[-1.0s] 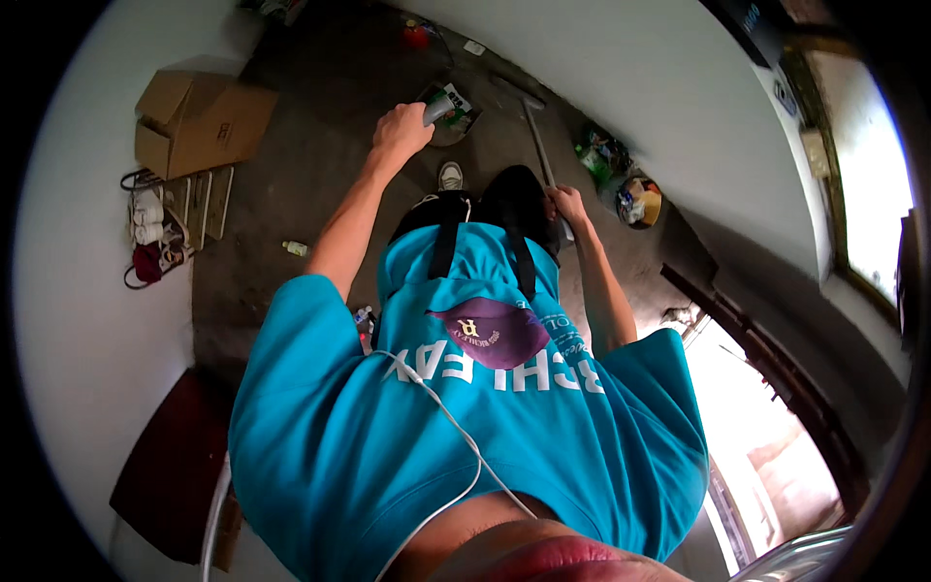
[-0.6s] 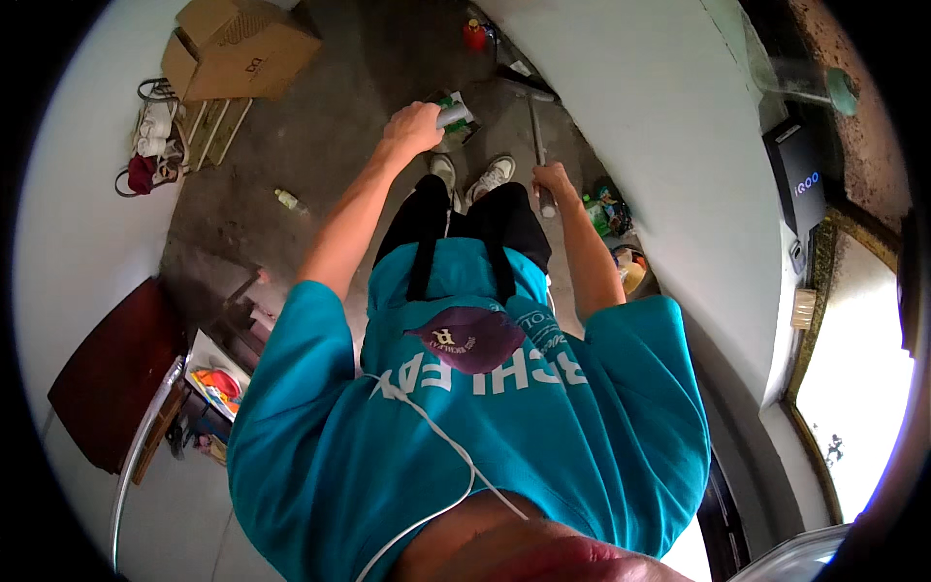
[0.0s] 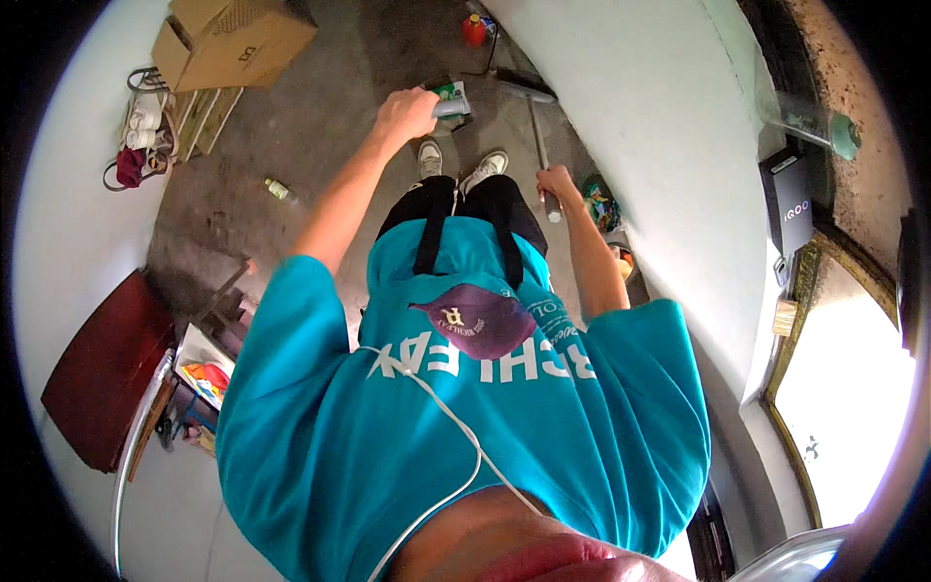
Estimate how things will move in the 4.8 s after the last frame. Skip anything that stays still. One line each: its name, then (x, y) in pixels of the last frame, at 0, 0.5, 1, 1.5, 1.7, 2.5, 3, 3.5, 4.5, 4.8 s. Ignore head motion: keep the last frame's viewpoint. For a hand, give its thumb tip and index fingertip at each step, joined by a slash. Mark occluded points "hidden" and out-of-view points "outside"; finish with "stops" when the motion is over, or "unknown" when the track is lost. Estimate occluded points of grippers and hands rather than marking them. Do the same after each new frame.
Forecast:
grey long-handled dustpan: (449, 112) (448, 116) (449, 114) (463, 142) (480, 157) (529, 208) (599, 305) (595, 328) (638, 317) (638, 329)
broom with metal handle: (540, 141) (547, 167) (529, 193) (568, 223) (569, 223) (629, 188) stops
green snack package: (452, 96) (455, 101) (451, 98) (485, 134) (504, 147) (549, 194) (615, 293) (615, 314) (633, 287) (631, 295)
left hand: (431, 123)/(431, 111) (430, 124)/(430, 114) (430, 119)/(432, 111) (422, 155)/(427, 140) (427, 173)/(434, 157) (480, 306)/(476, 280) (496, 363)/(497, 345) (524, 317)/(508, 306) (463, 173)/(448, 180) (464, 179)/(450, 185)
right hand: (539, 175)/(540, 187) (553, 204)/(555, 213) (542, 239)/(542, 246) (574, 201)/(573, 201) (595, 175)/(590, 171) (498, 230)/(471, 230) (523, 255)/(515, 248) (534, 270)/(528, 268) (547, 262)/(543, 263) (541, 276)/(537, 275)

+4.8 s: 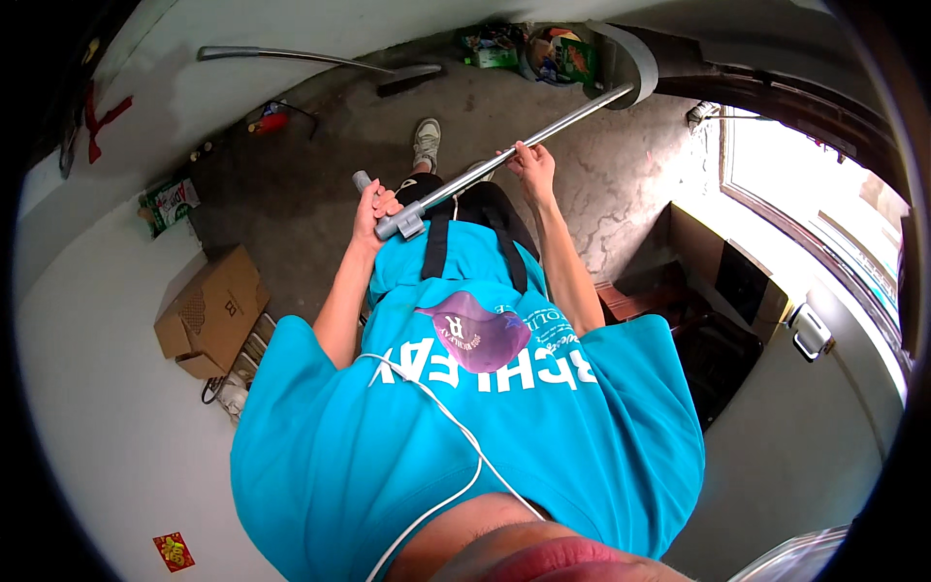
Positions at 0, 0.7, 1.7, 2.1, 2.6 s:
grey long-handled dustpan: (626, 68) (644, 61) (613, 56) (637, 125) (487, 130)
left hand: (376, 180)/(375, 195) (375, 181)/(373, 197) (393, 165)/(391, 182) (454, 172)/(441, 186) (465, 204)/(457, 203)
right hand: (521, 143)/(519, 146) (527, 144)/(526, 145) (528, 136)/(521, 140) (541, 171)/(531, 171) (452, 191)/(448, 194)

